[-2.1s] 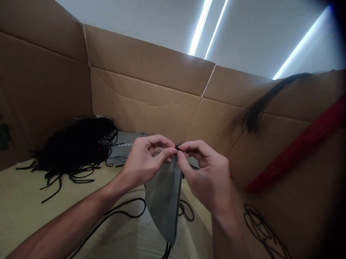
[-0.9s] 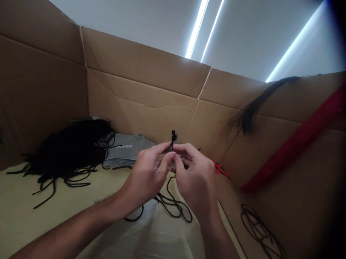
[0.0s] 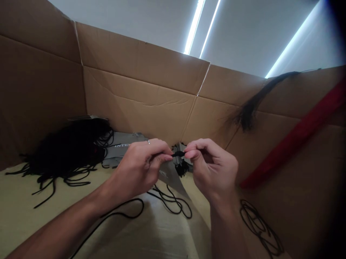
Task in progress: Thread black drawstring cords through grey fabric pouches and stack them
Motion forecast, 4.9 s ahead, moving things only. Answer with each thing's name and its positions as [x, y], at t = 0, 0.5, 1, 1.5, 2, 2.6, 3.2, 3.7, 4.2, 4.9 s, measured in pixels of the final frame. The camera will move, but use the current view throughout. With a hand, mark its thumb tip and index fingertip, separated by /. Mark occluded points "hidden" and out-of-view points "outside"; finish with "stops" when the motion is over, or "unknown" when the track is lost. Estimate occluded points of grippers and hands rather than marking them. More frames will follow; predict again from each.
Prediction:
grey fabric pouch with black drawstring: [170, 178] [176, 191] [182, 189] [164, 191] [161, 194] [157, 191] [154, 184] [154, 183] [151, 201] [153, 214]
left hand: [170, 153]/[170, 161] [182, 160]/[181, 157] [179, 164]/[180, 163] [171, 155]/[171, 163] [173, 159]/[171, 169] [170, 156]/[168, 164] [167, 155]/[166, 166] [166, 157]/[163, 169] [168, 157]/[172, 164] [172, 161]/[167, 174]
right hand: [187, 145]/[185, 156] [180, 149]/[180, 158] [183, 148]/[183, 158] [188, 144]/[187, 154] [166, 177]/[177, 164] [179, 153]/[182, 153] [174, 162]/[179, 152] [173, 167]/[174, 161] [188, 149]/[186, 157] [171, 175]/[177, 167]

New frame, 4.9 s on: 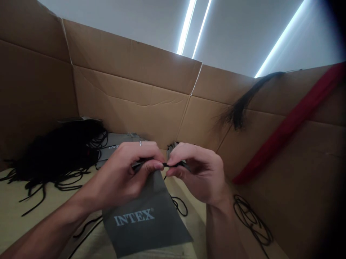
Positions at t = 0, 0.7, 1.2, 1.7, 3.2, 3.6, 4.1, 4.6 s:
grey fabric pouch with black drawstring: [145, 214] [149, 219] [160, 202] [159, 155] [161, 180] [159, 182] [162, 181] [157, 169]
left hand: [164, 161]/[160, 174] [163, 148]/[159, 162] [157, 139]/[154, 147] [139, 128]/[140, 130] [161, 152]/[163, 154] [161, 153]/[162, 155] [160, 154]/[161, 158] [161, 145]/[157, 147]
right hand: [162, 175]/[169, 167] [173, 158]/[174, 143] [191, 145]/[188, 145] [179, 158]/[160, 148] [186, 143]/[186, 146] [186, 146]/[187, 143] [187, 145]/[184, 152] [175, 156]/[169, 164]

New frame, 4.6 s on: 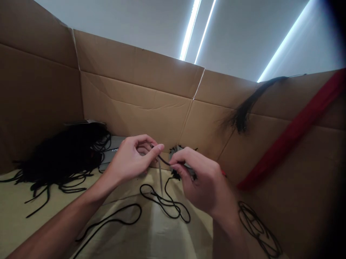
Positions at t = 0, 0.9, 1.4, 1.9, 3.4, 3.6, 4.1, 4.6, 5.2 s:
grey fabric pouch with black drawstring: [160, 173] [159, 180] [161, 176] [167, 197] [157, 179] [158, 178] [162, 182] [161, 180] [158, 190]
left hand: [164, 148]/[160, 150] [168, 157]/[163, 159] [171, 166]/[160, 159] [176, 175]/[167, 167] [164, 159]/[157, 155] [164, 157]/[160, 154] [166, 159]/[164, 153] [165, 157]/[166, 153] [165, 167]/[162, 154]
right hand: [179, 160]/[173, 168] [176, 155]/[171, 163] [177, 158]/[169, 166] [182, 157]/[172, 167] [167, 157]/[161, 158] [168, 157]/[163, 158] [167, 159]/[165, 158] [167, 159]/[170, 155] [165, 162]/[170, 155]

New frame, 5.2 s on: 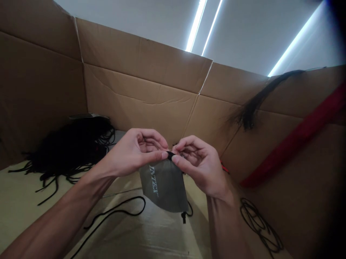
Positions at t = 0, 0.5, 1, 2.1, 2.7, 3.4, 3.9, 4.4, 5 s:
grey fabric pouch with black drawstring: [164, 184] [163, 192] [165, 189] [172, 171] [178, 182] [181, 207] [167, 208] [172, 219] [166, 204]
left hand: [172, 162]/[168, 150] [175, 156]/[169, 150] [171, 150]/[171, 151] [175, 150]/[180, 144] [172, 152]/[180, 158] [183, 160]/[182, 156] [176, 164]/[181, 164] [182, 162]/[179, 167] [176, 162]/[172, 171]
right hand: [171, 157]/[177, 150] [172, 157]/[181, 147] [175, 151]/[182, 148] [180, 147]/[177, 145] [181, 149]/[180, 149] [183, 150]/[182, 156] [182, 155]/[182, 162] [189, 148]/[189, 155] [176, 169]/[178, 160]

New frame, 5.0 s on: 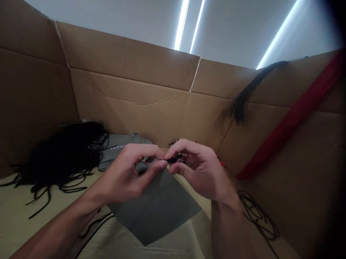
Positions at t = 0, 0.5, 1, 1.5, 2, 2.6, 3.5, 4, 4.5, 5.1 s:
grey fabric pouch with black drawstring: [156, 205] [167, 224] [173, 205] [180, 220] [169, 221] [168, 222] [157, 232] [154, 232] [161, 225] [163, 229]
left hand: [165, 162]/[163, 172] [168, 166]/[164, 181] [169, 160]/[165, 168] [168, 161]/[169, 162] [162, 169]/[166, 174] [167, 164]/[169, 167] [173, 175]/[159, 188] [170, 170]/[159, 188] [174, 166]/[168, 174] [175, 175]/[161, 168]
right hand: [164, 169]/[167, 160] [174, 171]/[175, 162] [169, 152]/[175, 151] [167, 152]/[171, 159] [170, 156]/[172, 169] [168, 150]/[173, 158] [176, 175]/[176, 171] [176, 177]/[176, 171] [168, 154]/[175, 155] [167, 162]/[170, 171]

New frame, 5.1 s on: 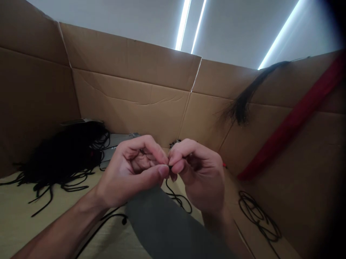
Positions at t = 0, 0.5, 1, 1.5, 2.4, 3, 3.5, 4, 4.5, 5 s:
grey fabric pouch with black drawstring: [165, 227] [158, 217] [157, 223] [154, 229] [156, 230] [168, 231] [163, 227] [155, 184] [155, 143] [161, 163]
left hand: [176, 173]/[163, 167] [179, 168]/[172, 164] [171, 165]/[162, 181] [178, 178]/[172, 196] [172, 174]/[177, 201] [173, 181]/[168, 204] [168, 171]/[156, 194] [160, 149]/[154, 166] [153, 135]/[148, 126] [151, 140]/[157, 137]
right hand: [168, 161]/[171, 170] [171, 162]/[174, 148] [168, 170]/[171, 163] [179, 174]/[173, 174] [192, 152]/[174, 157] [178, 178]/[178, 168] [203, 168]/[180, 147] [167, 168]/[179, 164] [166, 154]/[165, 156] [173, 146]/[173, 145]

